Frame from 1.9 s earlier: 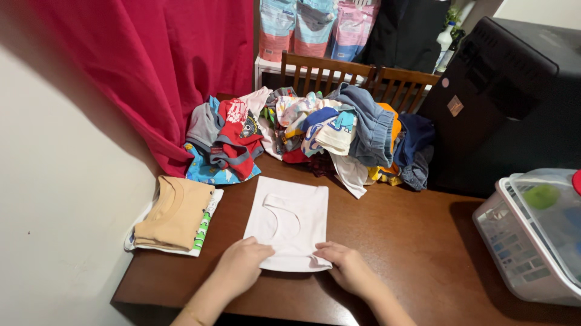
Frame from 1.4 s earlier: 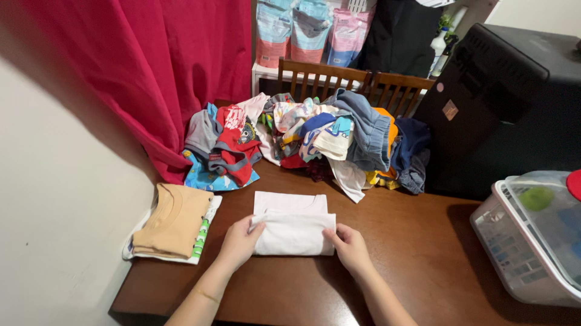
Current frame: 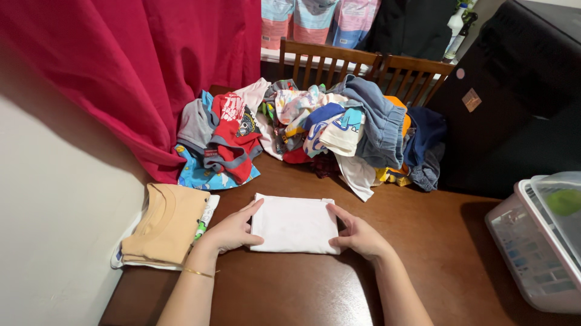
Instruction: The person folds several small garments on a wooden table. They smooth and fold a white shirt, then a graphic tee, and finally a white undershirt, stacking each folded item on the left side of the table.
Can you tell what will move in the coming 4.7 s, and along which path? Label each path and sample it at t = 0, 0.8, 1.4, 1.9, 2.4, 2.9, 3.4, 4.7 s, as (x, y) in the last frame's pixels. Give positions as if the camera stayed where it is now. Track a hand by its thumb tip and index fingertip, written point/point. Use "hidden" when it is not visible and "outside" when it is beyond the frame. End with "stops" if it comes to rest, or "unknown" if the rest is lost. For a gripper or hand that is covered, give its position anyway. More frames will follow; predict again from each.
left hand: (258, 243)/(260, 200) (259, 239)/(260, 194) (261, 237)/(260, 191) (261, 238)/(256, 196) (270, 212)/(272, 207) (288, 228)/(282, 206) (284, 225)/(278, 204) (273, 220)/(260, 200)
right hand: (333, 244)/(328, 206) (332, 243)/(330, 206) (331, 241)/(330, 202) (329, 237)/(332, 203) (300, 232)/(299, 214) (294, 238)/(305, 208) (300, 233)/(308, 211) (305, 230)/(315, 207)

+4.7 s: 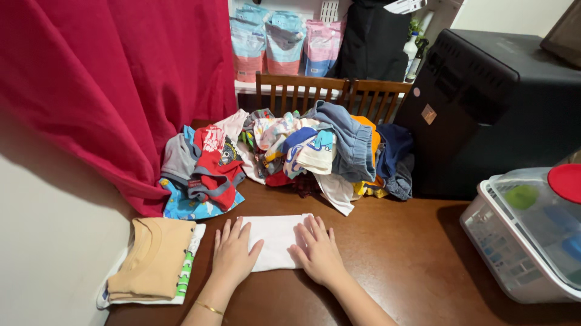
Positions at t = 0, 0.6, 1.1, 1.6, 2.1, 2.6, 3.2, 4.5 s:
white undershirt: (275, 242) (276, 244) (277, 244) (273, 250) (274, 251) (274, 246) (283, 221) (282, 246)
left hand: (261, 243)/(247, 224) (249, 235)/(239, 218) (254, 228)/(247, 216) (251, 228)/(245, 223) (249, 226)/(246, 222) (247, 219)/(245, 212) (245, 211)/(242, 203) (277, 244)/(280, 236)
right hand: (293, 249)/(300, 226) (308, 234)/(317, 216) (306, 229)/(309, 210) (306, 233)/(311, 227) (307, 230)/(308, 217) (307, 231)/(305, 216) (324, 212)/(323, 206) (291, 244)/(282, 234)

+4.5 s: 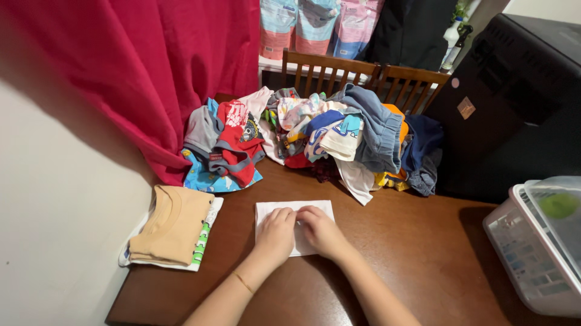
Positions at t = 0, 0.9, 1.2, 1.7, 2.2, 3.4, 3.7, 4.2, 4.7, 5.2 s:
white undershirt: (295, 227) (294, 227) (293, 222) (291, 215) (292, 216) (298, 208) (299, 215) (290, 219) (296, 219) (295, 219)
left hand: (290, 225)/(294, 217) (290, 258)/(277, 200) (286, 235)/(270, 199) (269, 212)/(259, 205) (271, 218)/(260, 199) (279, 231)/(283, 216) (281, 219)/(270, 225) (270, 208)/(264, 204) (275, 228)/(280, 209) (275, 225)/(277, 208)
right hand: (304, 227)/(296, 216) (305, 253)/(316, 203) (308, 247)/(322, 199) (294, 241)/(295, 220) (284, 245)/(294, 220) (306, 230)/(301, 224) (316, 214)/(313, 202) (310, 228)/(304, 217) (317, 225)/(311, 217) (318, 228)/(310, 215)

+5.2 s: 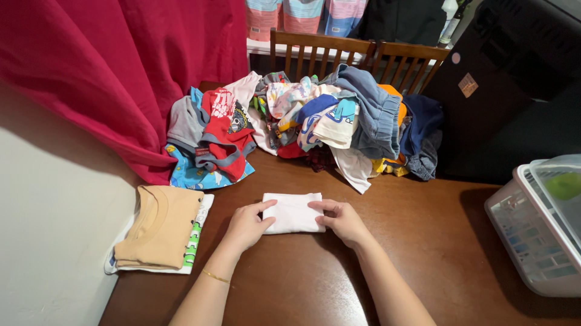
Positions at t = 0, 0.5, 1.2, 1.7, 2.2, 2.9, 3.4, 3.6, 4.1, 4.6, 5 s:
white undershirt: (293, 213) (295, 214) (297, 214) (293, 215) (290, 215) (287, 218) (293, 228) (294, 243) (267, 238) (182, 237) (129, 182)
left hand: (272, 221)/(274, 202) (270, 213)/(278, 203) (272, 207)/(279, 196) (261, 201)/(258, 192) (289, 223)/(282, 197) (274, 210)/(258, 201) (280, 216)/(275, 210) (282, 229)/(283, 215) (269, 238)/(248, 206) (185, 240)/(154, 203) (125, 206)/(111, 175)
right hand: (317, 221)/(309, 207) (320, 224)/(312, 205) (323, 224)/(315, 205) (323, 220)/(321, 209) (294, 227)/(295, 201) (307, 218)/(312, 205) (303, 234)/(309, 210) (299, 248)/(295, 218) (269, 230)/(267, 218) (265, 220)/(259, 223) (259, 229)/(256, 230)

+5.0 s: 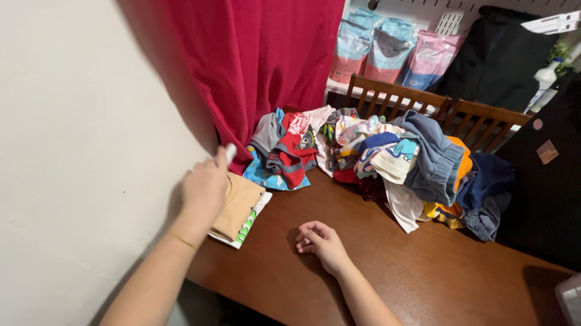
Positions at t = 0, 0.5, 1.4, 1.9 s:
white undershirt: (227, 156) (229, 192) stops
left hand: (218, 172)/(218, 147) (248, 210)/(236, 185) (257, 201)/(258, 185) (260, 201)/(257, 184)
right hand: (305, 229)/(302, 230) (303, 234)/(299, 232) (317, 224)/(313, 225) (319, 224)/(315, 226)

